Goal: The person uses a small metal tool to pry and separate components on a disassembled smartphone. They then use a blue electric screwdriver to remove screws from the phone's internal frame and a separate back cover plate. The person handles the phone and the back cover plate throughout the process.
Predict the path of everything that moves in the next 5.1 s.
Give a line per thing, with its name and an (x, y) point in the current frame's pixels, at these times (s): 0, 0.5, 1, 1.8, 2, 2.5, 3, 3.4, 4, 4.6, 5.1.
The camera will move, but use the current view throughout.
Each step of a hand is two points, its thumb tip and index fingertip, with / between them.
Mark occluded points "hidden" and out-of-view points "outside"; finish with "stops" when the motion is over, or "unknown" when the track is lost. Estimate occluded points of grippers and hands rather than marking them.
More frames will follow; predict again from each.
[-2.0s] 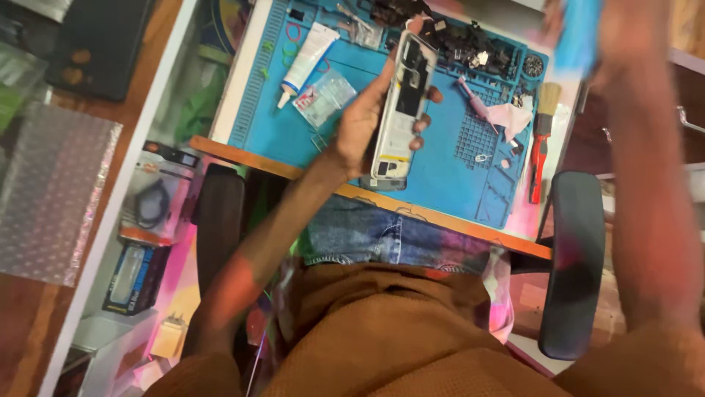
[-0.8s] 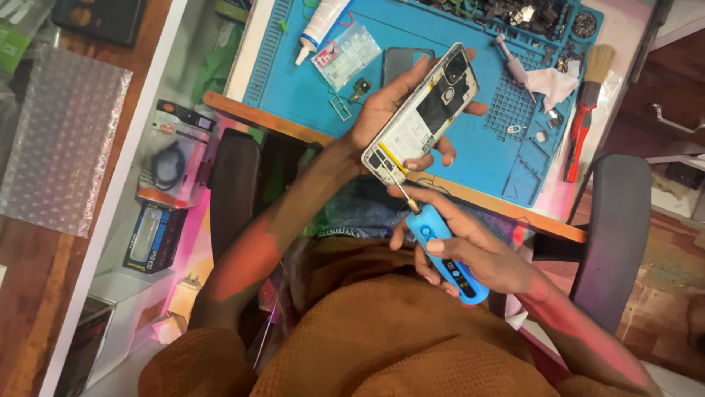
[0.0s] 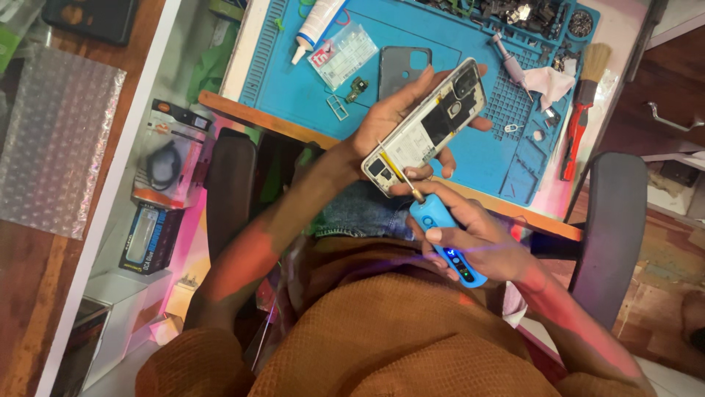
opened smartphone with exposed battery: (424, 127) (421, 128) (424, 131) (423, 134) (423, 132) (429, 133) (427, 138) (405, 145) (406, 149) (404, 142) (398, 136)
blue electric screwdriver: (447, 240) (462, 224) (465, 221) (475, 210) (476, 206) (478, 204) (504, 197) (510, 183) (489, 177) (498, 176) (501, 175)
left hand: (419, 65)/(478, 67) (410, 66)/(474, 76) (415, 63)/(479, 81) (425, 69)/(483, 84) (426, 72)/(487, 79) (436, 80)/(484, 74) (440, 90)/(482, 81) (441, 115)/(478, 92) (444, 116)/(474, 113) (437, 107)/(472, 100) (427, 99)/(465, 94)
right hand: (426, 232)/(401, 188) (438, 217)/(414, 188) (443, 213)/(418, 185) (458, 198)/(435, 166) (459, 193)/(438, 160) (462, 189)/(445, 156) (484, 186)/(474, 141) (491, 196)/(489, 139) (471, 188)/(474, 149) (477, 192)/(476, 145) (484, 194)/(479, 143)

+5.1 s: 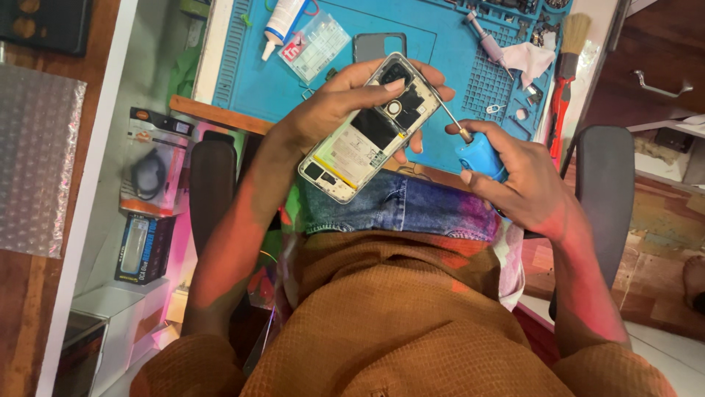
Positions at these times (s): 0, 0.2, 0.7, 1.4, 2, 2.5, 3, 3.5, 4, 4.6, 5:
opened smartphone with exposed battery: (370, 128) (367, 126) (381, 144) (367, 126) (363, 120) (366, 114) (365, 111) (369, 114) (368, 107) (362, 98) (368, 104)
blue electric screwdriver: (481, 160) (482, 160) (472, 159) (477, 158) (479, 156) (462, 168) (465, 162) (464, 163) (452, 179) (446, 177) (454, 170)
left hand: (394, 86)/(435, 78) (392, 84)/(433, 76) (416, 107)/(450, 107) (392, 85)/(431, 77) (385, 74)/(429, 68) (374, 55)/(417, 52) (367, 44)/(417, 41) (374, 50)/(423, 43) (365, 38)/(415, 27) (348, 25)/(399, 15) (356, 32)/(407, 24)
right hand: (465, 180)/(458, 129) (463, 178)/(457, 128) (453, 174)/(456, 131) (455, 174)/(457, 124) (460, 171)/(460, 124) (446, 183)/(437, 136) (444, 177)/(439, 127) (445, 174)/(439, 127) (435, 195)/(425, 147) (429, 196)/(418, 149) (435, 185)/(424, 144)

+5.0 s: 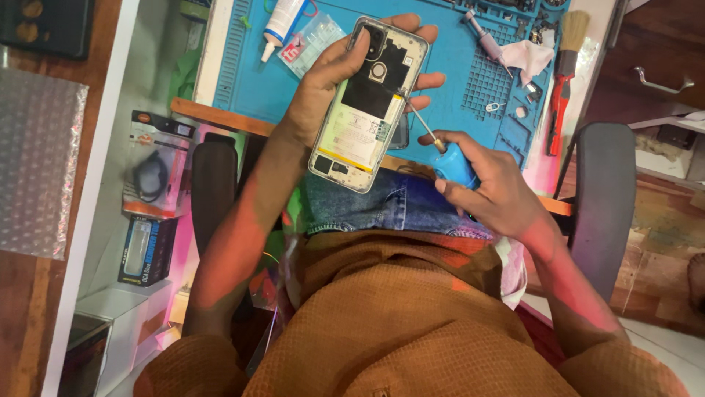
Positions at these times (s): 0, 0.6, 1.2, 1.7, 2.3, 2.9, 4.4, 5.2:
opened smartphone with exposed battery: (369, 105) (372, 107) (375, 110) (375, 112) (368, 101) (360, 92) (350, 79) (359, 83)
blue electric screwdriver: (455, 171) (455, 168) (454, 171) (452, 171) (447, 177) (443, 194) (442, 200) (438, 195)
left hand: (357, 34)/(408, 26) (362, 39)/(413, 30) (363, 41)/(414, 31) (366, 43)/(417, 34) (349, 33)/(400, 18) (329, 22)/(381, 3) (345, 34)/(371, 4) (365, 51)/(377, 19)
right hand: (436, 185)/(425, 144) (436, 176)/(428, 134) (434, 181)/(425, 139) (433, 181)/(423, 140) (430, 193)/(418, 152) (433, 218)/(407, 181) (421, 194)/(411, 154) (418, 188)/(410, 156)

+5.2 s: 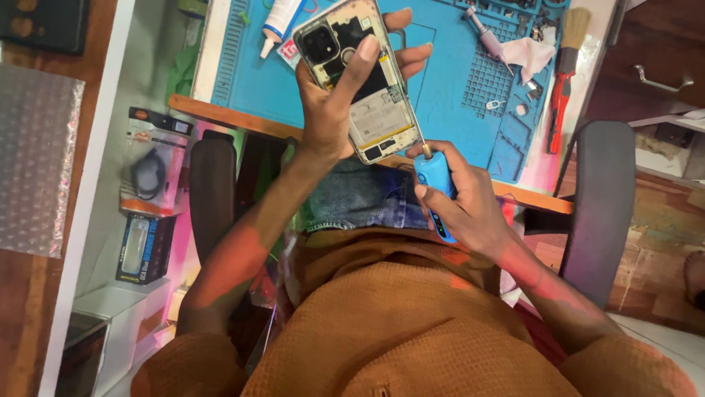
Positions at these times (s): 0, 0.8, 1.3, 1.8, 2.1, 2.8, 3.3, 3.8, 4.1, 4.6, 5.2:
opened smartphone with exposed battery: (358, 81) (336, 68) (315, 60) (306, 55) (335, 69) (379, 101) (390, 114) (385, 105) (344, 75) (319, 68) (319, 71)
blue electric screwdriver: (437, 193) (436, 190) (436, 190) (437, 190) (437, 186) (444, 173) (447, 170) (473, 177) (460, 183) (429, 196) (430, 191)
left hand: (364, 47)/(376, 15) (330, 33)/(347, 8) (301, 21)/(325, 17) (286, 21)/(313, 6) (327, 37)/(347, 11) (389, 74)/(390, 23) (409, 92)/(413, 41) (383, 69)/(403, 32) (317, 30)/(359, 12) (276, 23)/(316, 31) (282, 25)/(314, 37)
right hand: (418, 186)/(409, 154) (418, 187)/(412, 159) (418, 190)/(413, 161) (419, 191)/(416, 162) (419, 188)/(417, 158) (425, 181)/(436, 118) (431, 177)/(441, 117) (452, 168)/(464, 105) (439, 180)/(442, 120) (411, 197)/(406, 145) (415, 189)/(411, 138)

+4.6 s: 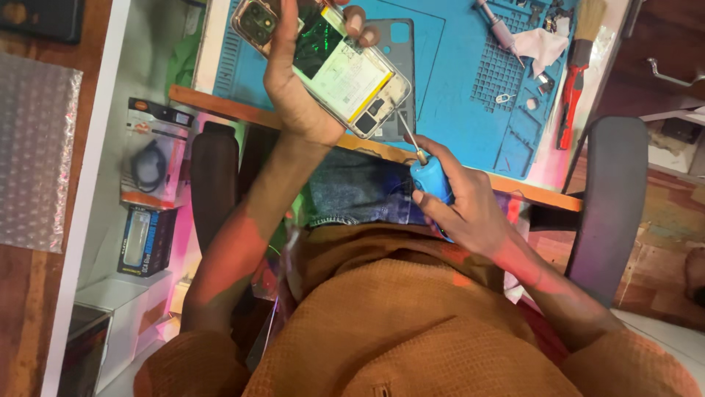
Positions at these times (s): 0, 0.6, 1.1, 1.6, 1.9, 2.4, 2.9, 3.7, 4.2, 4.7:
opened smartphone with exposed battery: (323, 57) (323, 61) (327, 61) (339, 47) (345, 57) (360, 75) (360, 81) (372, 91) (372, 89) (365, 83)
blue electric screwdriver: (434, 191) (435, 186) (436, 188) (449, 191) (448, 193) (447, 193) (445, 195) (450, 191) (449, 193) (471, 181)
left hand: (279, 10)/(321, 19) (285, 13)/(318, 25) (287, 11)/(324, 25) (342, 43)/(377, 22) (384, 98)/(394, 77) (409, 87)/(342, 32) (410, 89)/(344, 46) (421, 101)/(361, 44) (420, 99)/(377, 49) (409, 99)/(376, 30)
right hand: (415, 192)/(411, 138) (419, 184)/(416, 132) (420, 186)/(417, 134) (430, 182)/(433, 125) (430, 181)/(434, 126) (428, 178)/(430, 130) (428, 179)/(429, 132) (432, 175)/(435, 127) (431, 175)/(435, 128) (454, 164)/(463, 113)

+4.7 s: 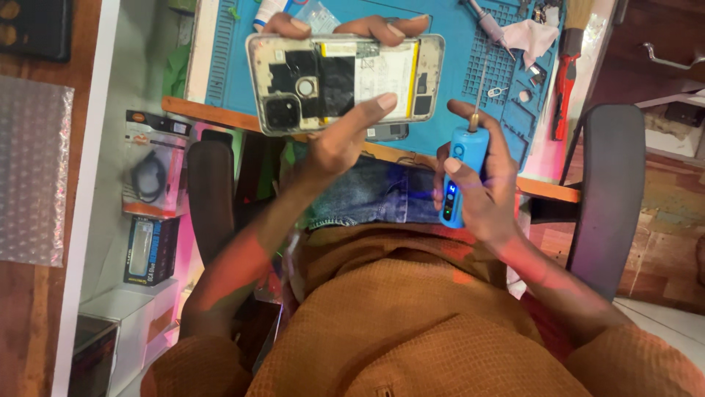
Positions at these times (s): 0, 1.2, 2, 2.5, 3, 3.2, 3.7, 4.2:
opened smartphone with exposed battery: (346, 84) (440, 111) (442, 121) stops
blue electric screwdriver: (463, 176) (502, 141) (503, 149) (501, 150) (503, 151) (505, 148) (477, 155) (425, 190)
gray phone back cover: (388, 131) (388, 131) (388, 131) (366, 78) (371, 78) (384, 71) hidden hidden
left hand: (392, 97)/(353, 31) (377, 82)/(335, 9) (382, 89)/(357, 20) (378, 85)/(355, 21) (378, 84)/(351, 5) (385, 80)/(371, 23) (341, 23)/(367, 19) (308, 17)/(352, 6)
right hand: (444, 160)/(451, 109) (467, 128)/(487, 91) (463, 138)/(481, 106) (463, 130)/(480, 109) (465, 129)/(483, 110) (471, 126)/(489, 105) (456, 145)/(458, 86) (405, 180)/(394, 146)

